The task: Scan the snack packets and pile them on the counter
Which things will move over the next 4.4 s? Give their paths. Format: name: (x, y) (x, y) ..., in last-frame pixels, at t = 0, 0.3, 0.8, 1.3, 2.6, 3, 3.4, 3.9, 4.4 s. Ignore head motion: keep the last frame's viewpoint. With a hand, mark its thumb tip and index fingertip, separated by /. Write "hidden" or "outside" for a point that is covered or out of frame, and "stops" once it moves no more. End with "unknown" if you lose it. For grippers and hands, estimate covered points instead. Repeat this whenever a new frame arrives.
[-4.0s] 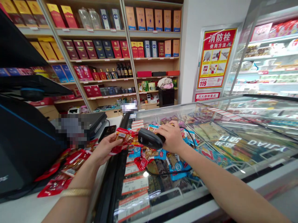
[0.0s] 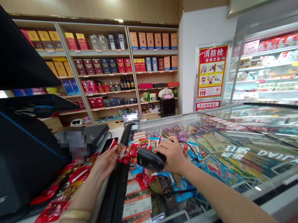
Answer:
black handheld barcode scanner: (150, 160) (150, 160) (150, 158) (154, 150) stops
red snack packet: (120, 151) (122, 149) (121, 148) (119, 147) (128, 157) hidden hidden hidden hidden
red snack packet: (53, 210) (53, 210) (53, 210) (53, 210) hidden (102, 172) (129, 143) (127, 147) (129, 145)
left hand: (117, 150)/(115, 145) (116, 146)/(113, 146) (118, 143)/(113, 144) (118, 144)/(113, 143) unknown
right hand: (157, 158)/(154, 154) (157, 158)/(154, 153) (157, 158)/(155, 154) (160, 150)/(158, 147) (160, 152)/(157, 148) (160, 152)/(157, 148) (157, 153)/(156, 150) (158, 155)/(156, 150) (159, 152)/(157, 148)

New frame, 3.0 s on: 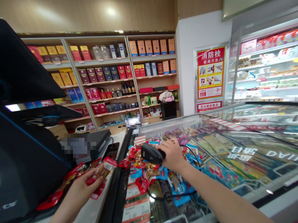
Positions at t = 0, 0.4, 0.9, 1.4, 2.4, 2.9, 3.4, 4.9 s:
red snack packet: (102, 175) (127, 148) (125, 151) (127, 150) hidden hidden hidden hidden
red snack packet: hidden hidden hidden hidden hidden (100, 173) hidden (126, 152)
left hand: (106, 175)/(102, 170) (128, 150)/(124, 149) (129, 153)/(125, 153) (127, 151)/(125, 149) (102, 166)/(98, 169) (103, 162)/(94, 166) unknown
right hand: (159, 155)/(156, 151) (156, 157)/(154, 153) (157, 158)/(156, 154) (158, 156)/(156, 152) (160, 154)/(158, 151) (160, 155)/(158, 151) (159, 156)/(157, 152) (156, 162)/(154, 156)

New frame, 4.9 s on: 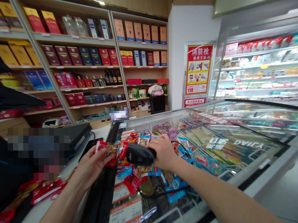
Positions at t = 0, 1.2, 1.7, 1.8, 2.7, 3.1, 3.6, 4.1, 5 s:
black handheld barcode scanner: (140, 155) (149, 143) (147, 145) (147, 145) (140, 156) (140, 156) (149, 140) (149, 141) (151, 138)
red snack packet: hidden (82, 170) (82, 163) (82, 155) (116, 150) (117, 150) (131, 147) hidden hidden
red snack packet: hidden hidden hidden hidden (53, 189) (53, 189) (53, 189) (53, 189) (72, 151)
left hand: (107, 149)/(104, 145) (85, 169)/(79, 165) (86, 165)/(79, 161) (88, 159)/(79, 153) (114, 156)/(118, 148) (114, 156)/(119, 148) (127, 153)/(131, 147) (117, 149)/(119, 138) (78, 153)/(77, 151)
right hand: (147, 158)/(145, 152) (154, 146)/(152, 142) (152, 149)/(151, 144) (152, 149)/(150, 143) (149, 157)/(145, 152) (149, 156)/(145, 152) (153, 146)/(152, 140) (153, 147)/(153, 140) (155, 143)/(155, 138)

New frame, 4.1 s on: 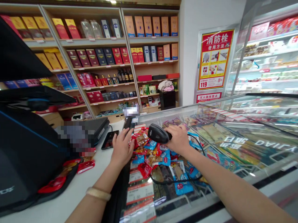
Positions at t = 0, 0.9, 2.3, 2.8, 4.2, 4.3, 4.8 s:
black handheld barcode scanner: (159, 134) (160, 132) (155, 140) (164, 127) stops
red snack packet: (86, 166) (96, 138) (134, 138) (136, 132) hidden hidden hidden
red snack packet: (56, 182) (56, 182) (56, 182) (56, 182) (91, 142) (93, 140) (128, 143)
left hand: (131, 140)/(132, 130) (100, 141)/(100, 140) (135, 143)/(131, 139) (134, 138)/(134, 132) (91, 145)/(92, 143) (94, 141)/(95, 137) (123, 142)/(126, 136)
right hand: (163, 139)/(162, 134) (165, 136)/(164, 132) (163, 141)/(159, 137) (169, 132)/(168, 128) stops

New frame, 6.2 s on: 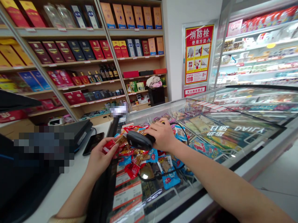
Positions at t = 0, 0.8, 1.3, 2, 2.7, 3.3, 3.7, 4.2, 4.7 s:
black handheld barcode scanner: (140, 141) (140, 140) (140, 140) (161, 117) (160, 123) (167, 115) (165, 115) (163, 117) (161, 117)
red snack packet: hidden hidden hidden hidden hidden hidden hidden (131, 141) (117, 134)
left hand: (122, 146)/(115, 141) (112, 141)/(104, 140) (113, 141)/(105, 140) (128, 143)/(126, 131) (139, 143)/(139, 131) (132, 138)/(133, 130) (144, 143)/(146, 134) (137, 142)/(138, 132) (122, 132)/(121, 129)
right hand: (149, 138)/(145, 135) (149, 139)/(146, 135) (149, 140)/(146, 136) (164, 122)/(165, 119) (165, 127)/(165, 123) (169, 120)/(170, 118) (166, 120)/(169, 118) (166, 122)/(167, 119) (164, 122)/(165, 119)

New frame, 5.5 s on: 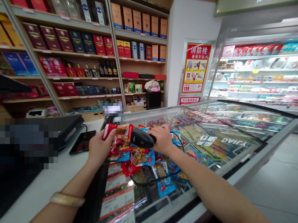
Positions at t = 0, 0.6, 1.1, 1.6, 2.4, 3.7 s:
black handheld barcode scanner: (143, 138) (143, 138) (144, 137) (146, 135) (148, 132) (146, 134)
red snack packet: (119, 132) (119, 132) (90, 129) (77, 146) (56, 174) (56, 174)
red snack packet: hidden hidden hidden hidden (123, 140) (117, 133)
left hand: (116, 131)/(115, 136) (116, 131)/(115, 135) (88, 125)/(84, 125) (65, 156)/(61, 151) (123, 144)/(125, 135) (113, 135)/(108, 125)
right hand: (147, 141)/(147, 136) (147, 142)/(147, 137) (148, 140)/(148, 136) (150, 138)/(150, 134) (153, 135)/(152, 131) (149, 139)/(149, 133)

